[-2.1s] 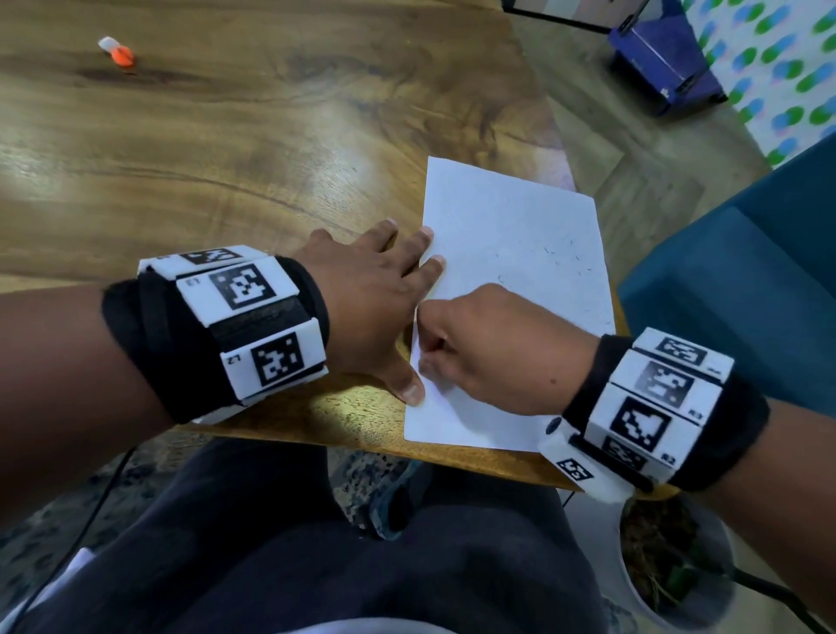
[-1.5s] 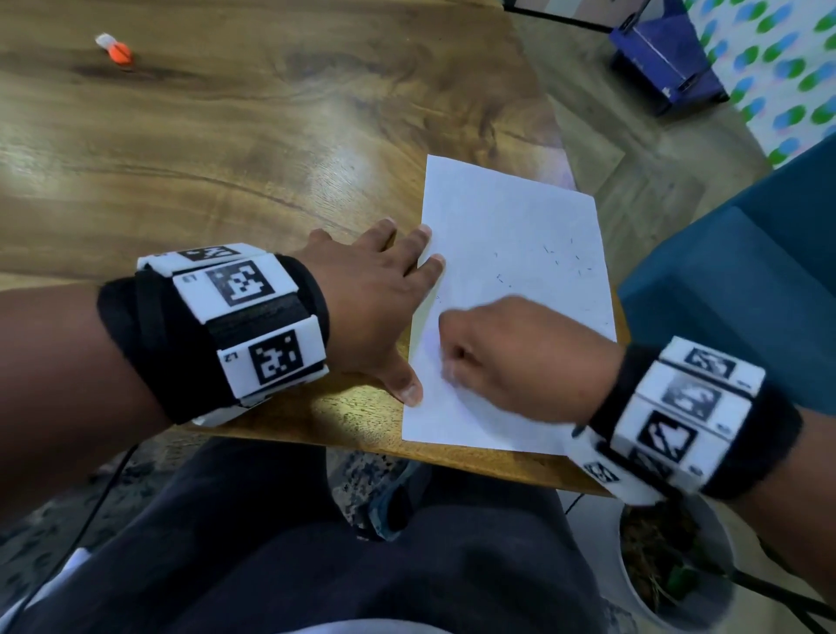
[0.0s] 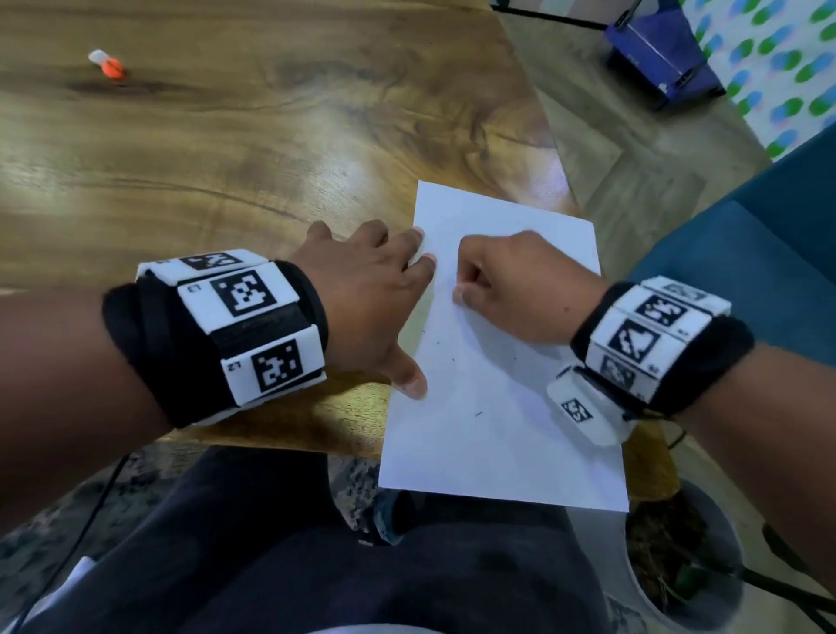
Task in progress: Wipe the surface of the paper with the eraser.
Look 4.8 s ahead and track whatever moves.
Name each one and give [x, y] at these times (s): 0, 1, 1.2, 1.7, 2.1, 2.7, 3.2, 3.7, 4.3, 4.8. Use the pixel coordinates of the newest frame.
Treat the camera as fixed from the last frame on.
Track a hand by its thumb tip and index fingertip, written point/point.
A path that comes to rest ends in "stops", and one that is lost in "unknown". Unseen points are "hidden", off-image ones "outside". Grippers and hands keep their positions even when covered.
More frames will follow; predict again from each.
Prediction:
white sheet of paper: [504, 346] [504, 346] [504, 346] [504, 346] [504, 346] [504, 346] [504, 346] [504, 346] [494, 336] [517, 321]
left hand: [431, 390]/[428, 255] [430, 386]/[432, 247] [430, 387]/[431, 248] [429, 387]/[426, 242] [430, 388]/[427, 242] [425, 388]/[434, 251] [419, 399]/[435, 250] [419, 403]/[435, 248] [432, 328]/[418, 248] [436, 251]/[457, 217]
right hand: [454, 289]/[467, 290] [460, 286]/[475, 289] [443, 301]/[458, 300] [424, 300]/[432, 303] [439, 260]/[453, 264] [442, 305]/[456, 305] [451, 329]/[465, 329] [449, 277]/[461, 279] [547, 301]/[539, 305] [594, 296]/[602, 293]

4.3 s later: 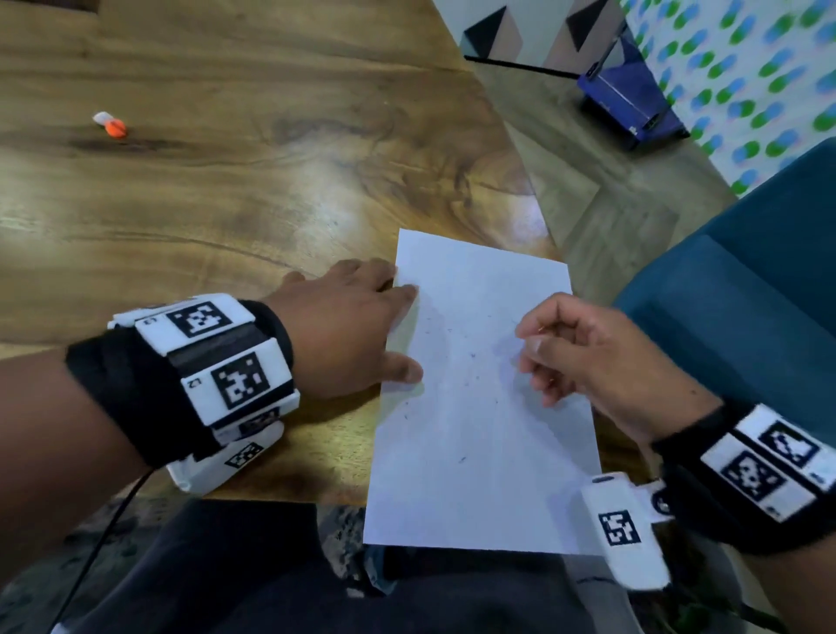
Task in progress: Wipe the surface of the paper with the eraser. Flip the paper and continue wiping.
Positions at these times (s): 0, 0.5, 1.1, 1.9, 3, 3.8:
white sheet of paper: [481, 390] [507, 368] outside [540, 294] [497, 452] [497, 452]
left hand: [422, 373]/[407, 293] [424, 297]/[444, 265] outside [401, 236]/[396, 178] [416, 385]/[419, 263] [412, 384]/[420, 263]
right hand: [531, 344]/[524, 349] [576, 337]/[584, 333] [811, 109]/[802, 153] [636, 263]/[664, 276] [431, 283]/[433, 283] [422, 290]/[431, 294]

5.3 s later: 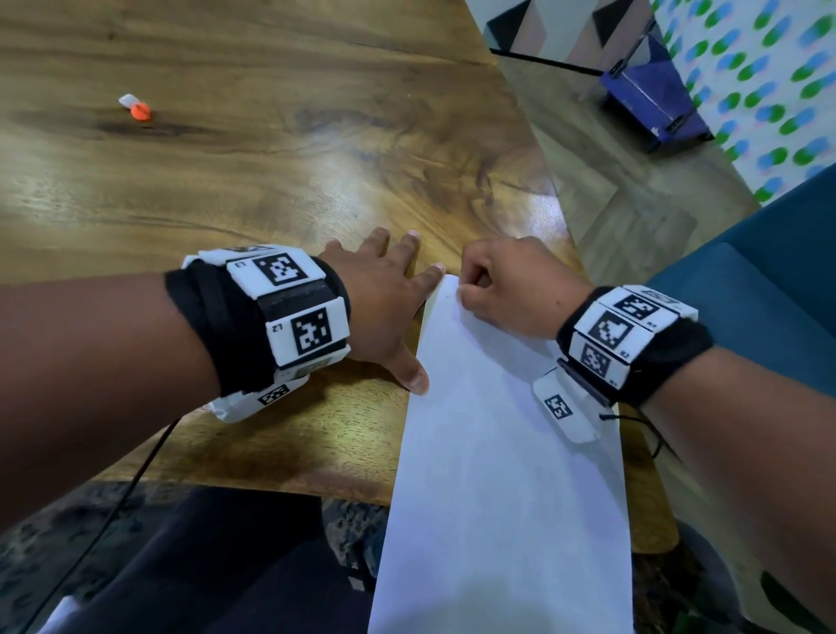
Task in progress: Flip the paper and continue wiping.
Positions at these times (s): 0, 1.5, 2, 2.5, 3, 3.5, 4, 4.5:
left hand: [424, 386]/[437, 260] [432, 396]/[448, 269] [438, 401]/[440, 288] [437, 394]/[455, 294] [444, 398]/[449, 307] [455, 390]/[451, 303] [454, 387]/[456, 297] [452, 387]/[455, 295]
right hand: [463, 289]/[468, 297] [450, 342]/[455, 347] [454, 347]/[460, 351] [478, 325]/[486, 328] [506, 310]/[508, 316] [521, 304]/[523, 311] [516, 318]/[520, 322] [511, 302]/[511, 309]

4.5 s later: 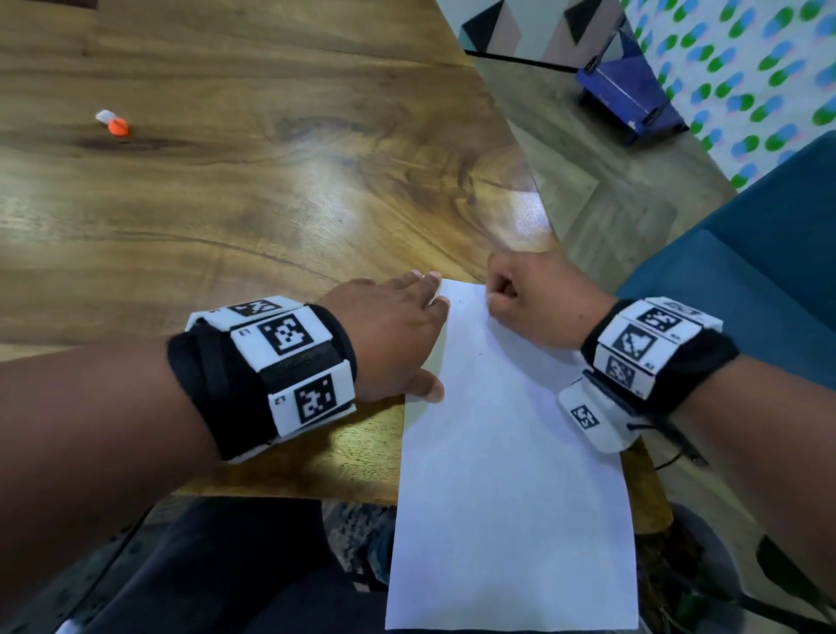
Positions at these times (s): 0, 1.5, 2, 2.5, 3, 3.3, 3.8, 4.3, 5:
white sheet of paper: [512, 446] [512, 446] [512, 446] [512, 446] [512, 446] [512, 446] [502, 442] [490, 438] [490, 438]
left hand: [444, 384]/[443, 293] [437, 398]/[441, 300] [435, 398]/[461, 305] [436, 397]/[456, 304] [435, 399]/[467, 306] [436, 401]/[479, 318] [431, 398]/[466, 313] [465, 405]/[452, 325] [463, 404]/[461, 317]
right hand: [498, 297]/[498, 304] [464, 379]/[473, 381] [475, 378]/[483, 381] [510, 349]/[513, 352] [527, 345]/[533, 348] [494, 370]/[501, 373] [531, 323]/[532, 325] [505, 334]/[507, 336] [483, 349]/[489, 349]

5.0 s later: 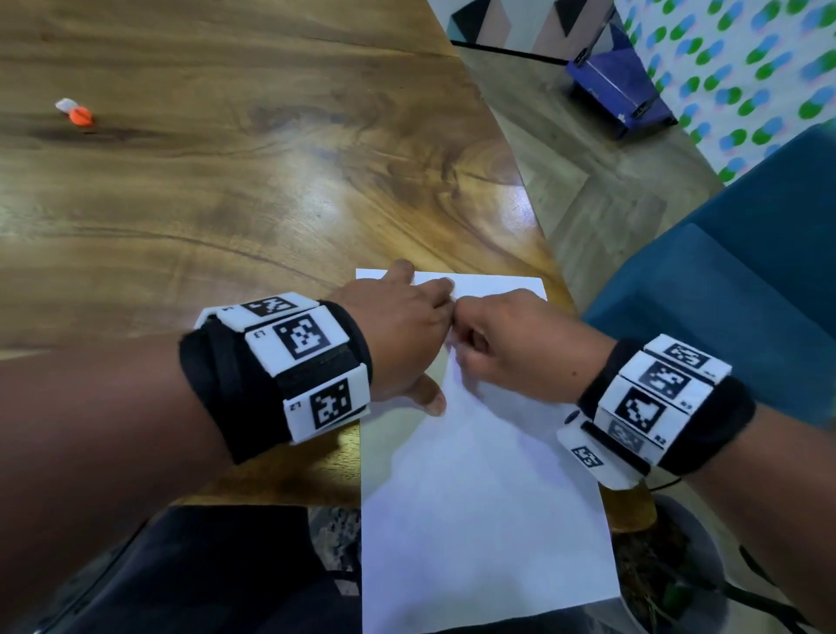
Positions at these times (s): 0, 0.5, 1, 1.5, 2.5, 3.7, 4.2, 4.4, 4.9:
left hand: [445, 404]/[444, 315] [444, 403]/[448, 308] [442, 403]/[454, 312] [452, 403]/[480, 316] [475, 366]/[497, 266] [486, 374]/[505, 266] [477, 370]/[502, 264] [474, 373]/[505, 275] [469, 373]/[500, 273]
right hand: [467, 347]/[473, 348] [468, 346]/[473, 346] [519, 294]/[521, 301] [549, 285]/[550, 290] [490, 306]/[498, 311] [513, 291]/[519, 295] [511, 273]/[525, 282] [498, 311]/[510, 316] [520, 288]/[530, 295]

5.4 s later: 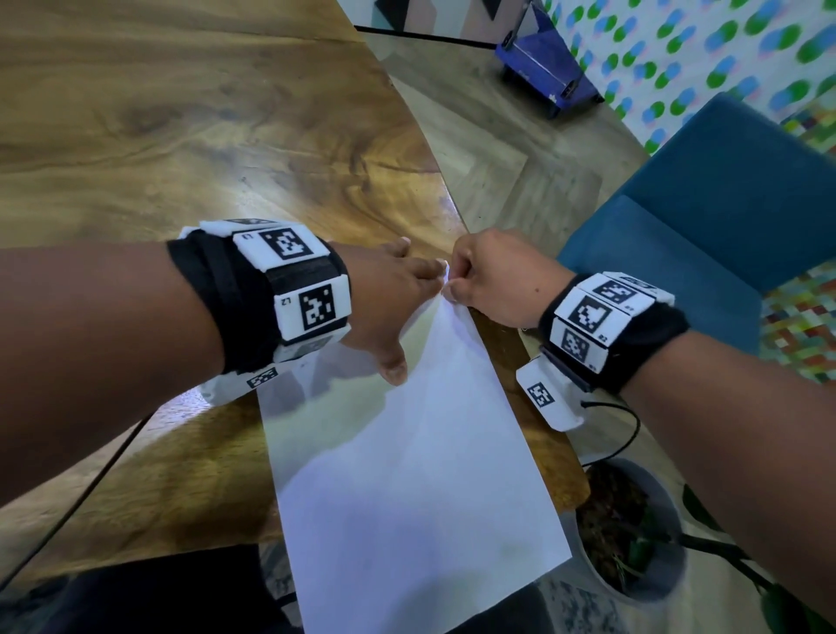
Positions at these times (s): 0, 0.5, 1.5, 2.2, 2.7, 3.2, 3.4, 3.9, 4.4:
left hand: [396, 374]/[437, 272] [393, 372]/[435, 274] [392, 364]/[434, 271] [394, 363]/[448, 275] [409, 389]/[445, 273] [407, 390]/[444, 273] [408, 389]/[450, 275] stops
right hand: [442, 286]/[453, 288] [440, 276]/[451, 283] [428, 348]/[435, 355] [450, 302]/[455, 308] [444, 352]/[453, 357] [445, 360]/[452, 363] [452, 301]/[457, 306] [455, 307]/[462, 313] [459, 329]/[466, 336]

